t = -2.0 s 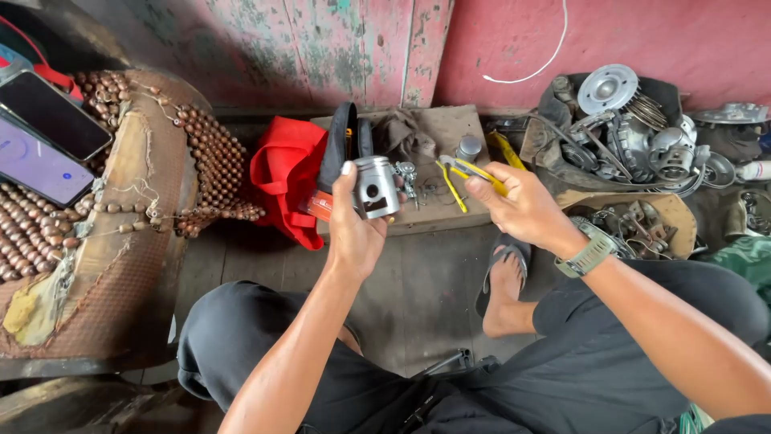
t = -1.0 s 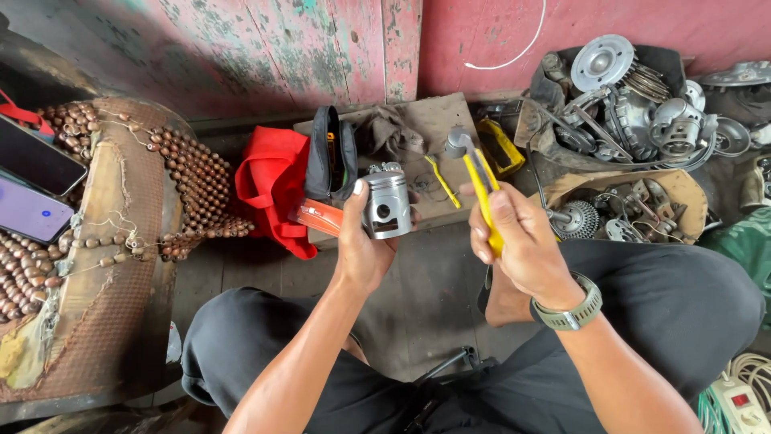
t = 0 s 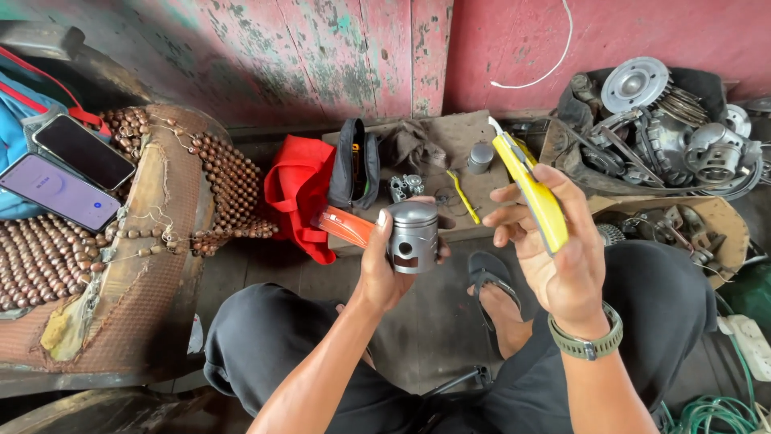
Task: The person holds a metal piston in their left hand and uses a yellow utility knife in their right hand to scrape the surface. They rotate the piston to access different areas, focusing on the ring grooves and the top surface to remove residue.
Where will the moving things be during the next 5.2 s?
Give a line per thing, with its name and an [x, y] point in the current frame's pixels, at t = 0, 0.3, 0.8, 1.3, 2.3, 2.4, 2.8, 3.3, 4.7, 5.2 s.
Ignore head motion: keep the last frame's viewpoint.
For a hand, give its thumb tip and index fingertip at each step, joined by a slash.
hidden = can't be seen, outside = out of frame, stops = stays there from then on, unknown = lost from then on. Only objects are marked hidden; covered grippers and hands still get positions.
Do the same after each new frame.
silver metal piston: [411, 236] [424, 241] [444, 254] stops
yellow utility knife: [530, 189] [575, 223] [558, 239] [552, 247] [549, 254] [551, 252] [541, 252] [545, 252] [548, 250] [539, 256]
left hand: [381, 214]/[432, 197] [390, 217]/[444, 201] [437, 256]/[448, 229] [446, 269]/[440, 240] [442, 269]/[433, 241] [448, 269]/[438, 240] [441, 268]/[431, 243] [445, 269]/[433, 241] [448, 270]/[438, 241] [446, 272]/[431, 244]
right hand: [559, 255]/[540, 172] [547, 220]/[564, 196] [537, 237]/[541, 232] [507, 249]/[524, 235] [504, 253]/[518, 241] [504, 250]/[518, 238] [496, 251]/[510, 239] [499, 249]/[513, 239] [504, 250]/[514, 240] [493, 255]/[505, 244]

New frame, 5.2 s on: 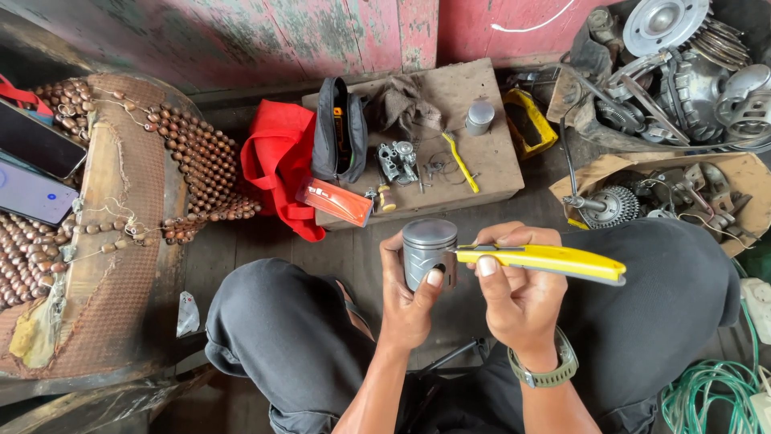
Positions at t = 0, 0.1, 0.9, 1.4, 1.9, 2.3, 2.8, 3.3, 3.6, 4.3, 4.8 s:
yellow utility knife: [540, 260] [549, 254] [540, 262] [580, 262] [556, 263] [542, 267] [558, 263] [555, 264] [558, 263] [554, 269] [553, 268]
left hand: [431, 273]/[415, 236] [436, 275]/[419, 236] [425, 272]/[408, 234] [414, 278]/[430, 241] [413, 278]/[428, 244] [417, 274]/[428, 242] [433, 280]/[425, 242] [435, 278]/[420, 239] [430, 279]/[416, 238] [436, 281]/[417, 239] [437, 282]/[418, 238]
right hand: [483, 259]/[498, 244] [496, 252]/[510, 240] [484, 258]/[501, 245] [524, 258]/[539, 244] [500, 264]/[517, 247] [485, 266]/[507, 246] [502, 260]/[521, 247] [499, 262]/[520, 247] [501, 259]/[523, 245] [497, 266]/[519, 251] [495, 267]/[516, 252]

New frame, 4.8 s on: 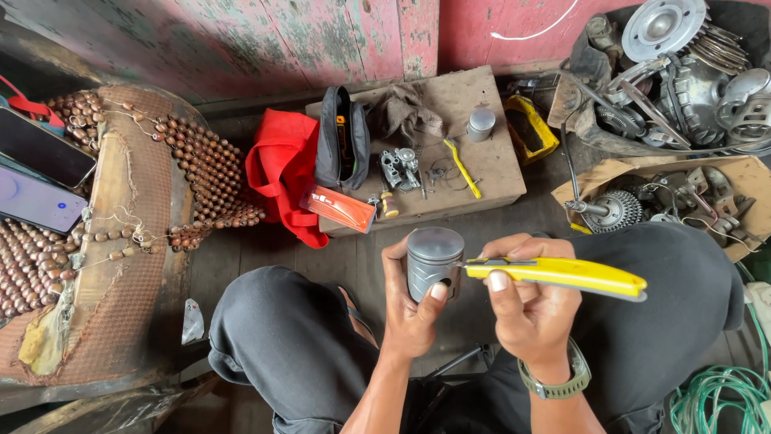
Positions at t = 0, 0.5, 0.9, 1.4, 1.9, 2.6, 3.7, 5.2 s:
yellow utility knife: [554, 274] [554, 275] [541, 276] [601, 265] [580, 272] [551, 273] stops
left hand: [440, 288]/[421, 245] [441, 285]/[411, 244] [440, 284]/[412, 243] [422, 288]/[424, 253] [411, 293]/[428, 256] [409, 280]/[433, 240] [437, 293]/[431, 247] [430, 284]/[438, 240]
right hand: [497, 273]/[518, 258] [497, 268]/[519, 257] [486, 272]/[507, 258] [550, 261]/[563, 248] [523, 269]/[539, 248] [494, 270]/[512, 253] [494, 273]/[512, 260] [499, 271]/[520, 257]

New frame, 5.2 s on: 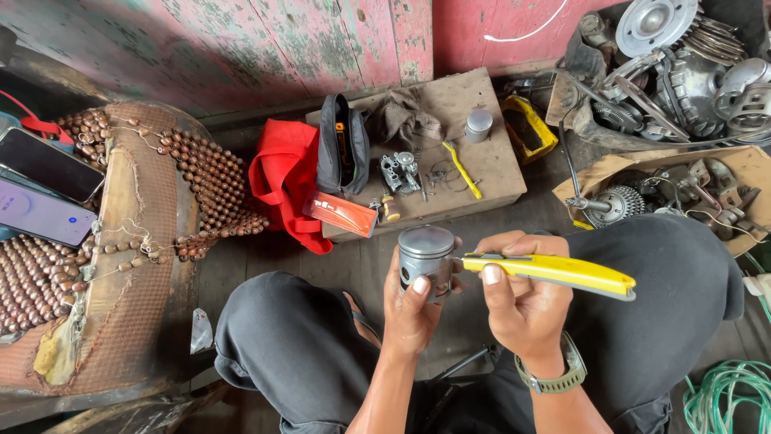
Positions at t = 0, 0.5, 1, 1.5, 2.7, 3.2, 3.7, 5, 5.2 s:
yellow utility knife: [547, 270] [529, 278] [534, 279] [523, 290] [519, 297] [520, 299] [534, 293] [532, 298] [538, 293]
left hand: [426, 282]/[434, 240] [419, 277]/[438, 240] [415, 277]/[434, 239] [420, 278]/[433, 237] [421, 276]/[427, 244] [420, 278]/[434, 239] [411, 280]/[434, 243] [412, 282]/[421, 247] [406, 279]/[427, 244]
right hand: [492, 266]/[513, 253] [474, 272]/[496, 256] [479, 270]/[503, 255] [467, 278]/[494, 263] [464, 279]/[494, 266] [464, 283]/[493, 267] [477, 276]/[506, 261] [472, 286]/[499, 271] [478, 284]/[502, 267]

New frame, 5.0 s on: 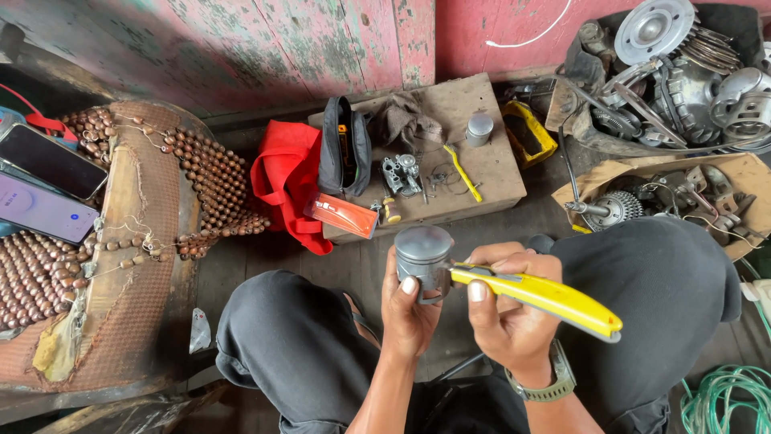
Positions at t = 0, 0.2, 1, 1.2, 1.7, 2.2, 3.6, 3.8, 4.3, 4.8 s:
yellow utility knife: [535, 295] [541, 291] [532, 288] [557, 272] [574, 257] [545, 266] [536, 281] [543, 277] stops
right hand: [476, 284]/[502, 269] [482, 281]/[505, 265] [474, 278]/[499, 264] [501, 262]/[524, 250] [519, 246]/[536, 236] [490, 258]/[509, 243] [481, 271]/[502, 255] [488, 268]/[506, 253] [490, 268]/[510, 253] [492, 266]/[513, 253]

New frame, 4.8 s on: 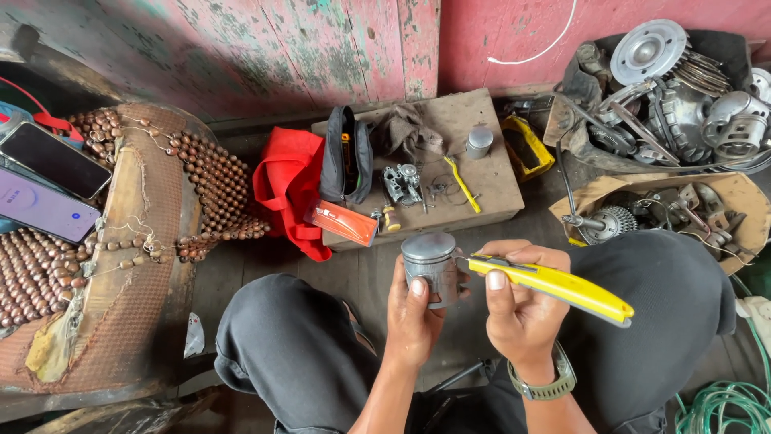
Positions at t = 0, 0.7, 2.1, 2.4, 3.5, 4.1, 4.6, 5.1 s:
yellow utility knife: [549, 283] [540, 292] [545, 290] [548, 288] [539, 294] [546, 291] [546, 290] [539, 299]
left hand: [421, 281]/[437, 252] [419, 282]/[432, 254] [425, 287]/[429, 255] [426, 287]/[428, 256] [443, 288]/[429, 258] stops
right hand: [495, 272]/[515, 259] [487, 279]/[507, 264] [491, 277]/[511, 262] [492, 277]/[511, 262] [485, 282]/[505, 267] [491, 278]/[511, 263] [492, 278]/[512, 263] [484, 287]/[508, 272]

